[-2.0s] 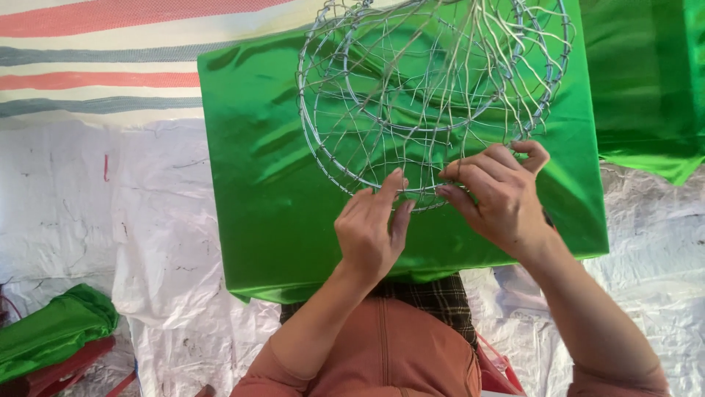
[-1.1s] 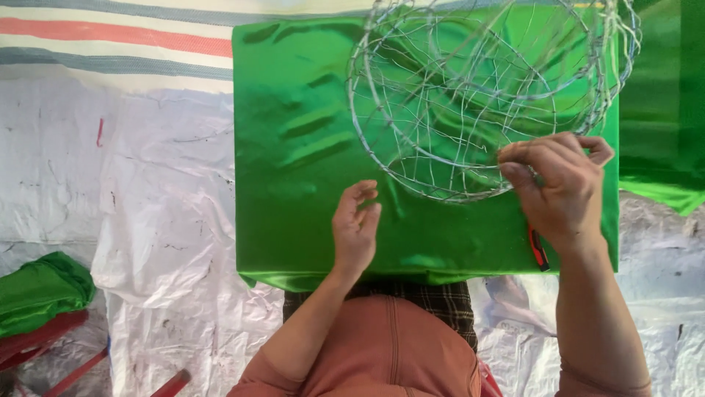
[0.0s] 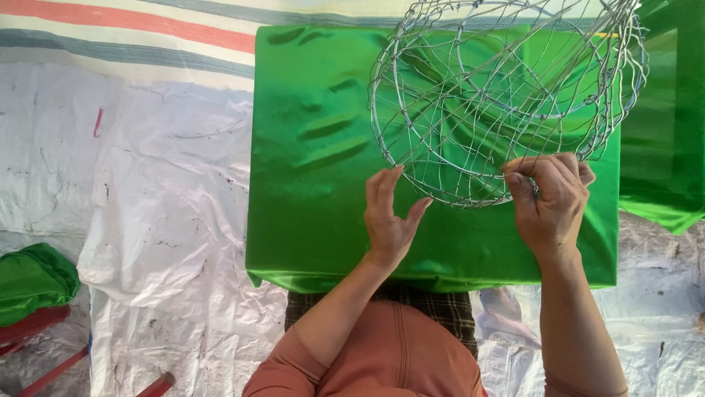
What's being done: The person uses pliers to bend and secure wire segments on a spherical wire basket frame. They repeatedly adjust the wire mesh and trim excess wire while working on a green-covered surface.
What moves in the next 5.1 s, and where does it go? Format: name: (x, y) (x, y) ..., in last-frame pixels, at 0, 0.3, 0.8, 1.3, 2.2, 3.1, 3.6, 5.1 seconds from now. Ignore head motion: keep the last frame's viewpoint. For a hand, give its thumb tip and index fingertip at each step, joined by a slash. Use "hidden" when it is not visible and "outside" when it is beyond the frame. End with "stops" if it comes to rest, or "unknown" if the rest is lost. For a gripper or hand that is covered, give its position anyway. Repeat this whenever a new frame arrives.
wire basket with hook: (507, 88) (506, 89) (515, 70) (514, 66) (497, 78) (497, 107) (497, 107) (515, 108)
left hand: (428, 198)/(401, 168) (425, 196)/(403, 173) (385, 177)/(386, 162) (423, 180)/(416, 162) (423, 195)/(419, 174) (418, 218)/(427, 189) (409, 213)/(418, 191) (475, 193)/(483, 181)
right hand: (508, 169)/(508, 177) (508, 170)/(508, 176) (563, 105)/(554, 113) (561, 116)/(552, 121) (501, 153)/(509, 148) (470, 238)/(475, 226) (450, 236)/(461, 219) (470, 216)/(503, 206)

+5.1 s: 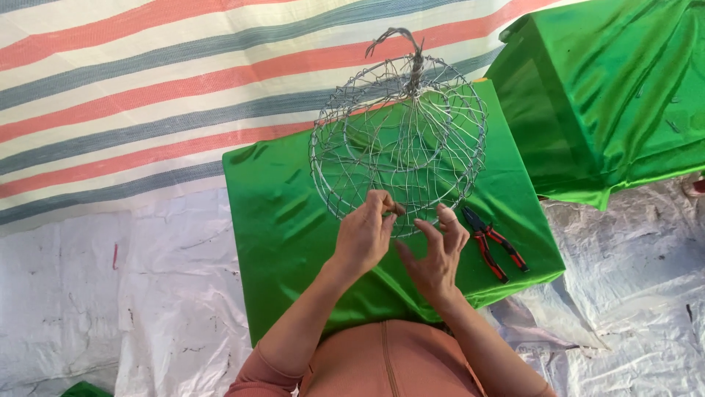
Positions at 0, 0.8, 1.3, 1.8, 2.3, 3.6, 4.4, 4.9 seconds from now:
wire basket with hook: (399, 143) (396, 142) (395, 143) (397, 143) (394, 141) (390, 120) (390, 124) (389, 136)
left hand: (393, 217)/(391, 206) (392, 214)/(398, 190) (387, 215)/(403, 192) (393, 216)/(410, 190) (396, 225)/(412, 179) (404, 176)/(409, 110) (403, 190)/(411, 125) (400, 205)/(406, 145)
right hand: (399, 237)/(416, 221) (387, 223)/(401, 208) (390, 229)/(398, 213) (398, 240)/(425, 220) (387, 237)/(410, 214) (379, 219)/(396, 207) (387, 223)/(392, 214) (416, 244)/(418, 229)

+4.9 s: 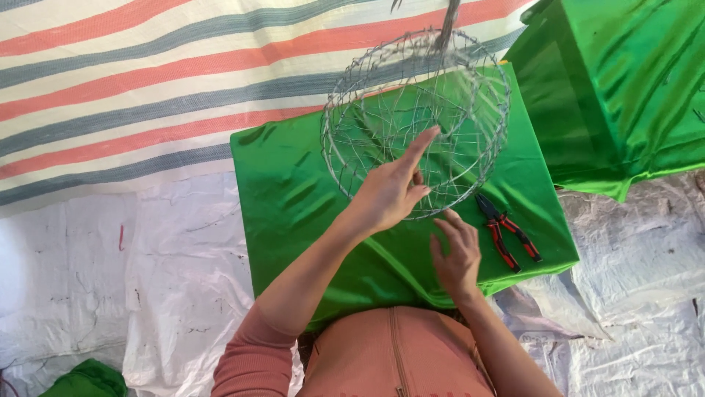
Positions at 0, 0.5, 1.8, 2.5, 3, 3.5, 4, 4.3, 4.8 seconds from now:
wire basket with hook: (416, 121) (421, 133) (414, 129) (412, 107) (397, 124) (367, 156) (386, 131) (391, 114) (383, 123)
left hand: (423, 194)/(434, 131) (377, 189)/(377, 163) (332, 184)/(330, 169) (314, 171)/(308, 142) (302, 184)/(301, 162) (283, 211)/(280, 196) (308, 214)/(294, 187) (328, 207)/(313, 172) (322, 222)/(318, 193)
right hand: (433, 234)/(436, 220) (477, 219)/(497, 202) (499, 138)/(509, 119) (510, 123)/(523, 105) (493, 149)/(501, 125) (453, 198)/(471, 170) (479, 195)/(493, 173) (490, 167)/(501, 146) (478, 179)/(487, 152)

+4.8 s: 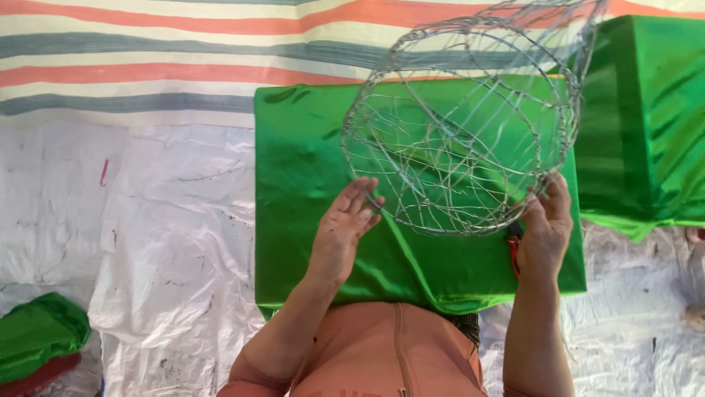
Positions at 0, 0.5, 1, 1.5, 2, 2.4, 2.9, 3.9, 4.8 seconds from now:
wire basket with hook: (465, 121) (465, 129) (438, 159) (440, 140) (442, 145) (442, 145) (442, 145) (442, 145) (440, 114)
red and black pliers: (517, 245) (517, 245) (517, 245) (517, 245) (517, 245) (525, 257) (526, 257) (529, 314) (531, 304)
left hand: (367, 212)/(367, 180) (370, 215)/(369, 186) (365, 225)/(355, 201) (349, 218)/(340, 194) (355, 234)/(350, 207) (371, 259)/(377, 243) (402, 252)/(409, 239) (534, 115)/(506, 46) (490, 45)/(490, 38)
right hand: (530, 198)/(546, 173) (517, 203)/(526, 183) (472, 224)/(481, 204) (484, 214)/(503, 193) (489, 246)/(501, 231) (507, 259)/(520, 259) (510, 258)/(520, 259) (496, 331)/(487, 291) (499, 324)/(488, 273)

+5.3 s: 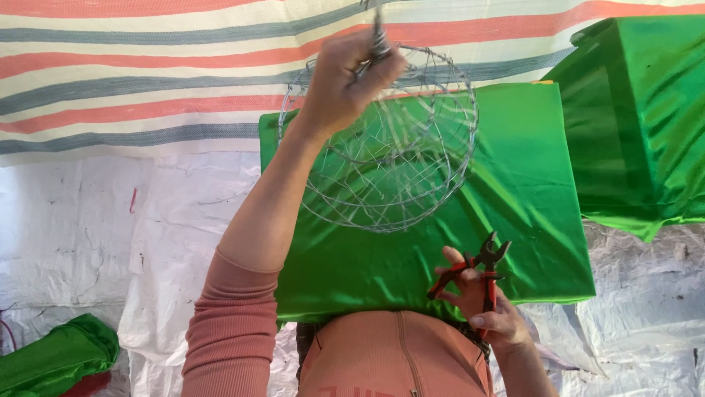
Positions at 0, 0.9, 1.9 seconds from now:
wire basket with hook: (378, 135) (386, 148) (402, 142)
red and black pliers: (478, 275) (461, 275) (443, 285)
left hand: (401, 60)/(392, 78) (396, 127)/(359, 72) (421, 102)/(398, 48)
right hand: (473, 321)/(458, 272) (462, 320)/(445, 283) (435, 321)/(421, 297)

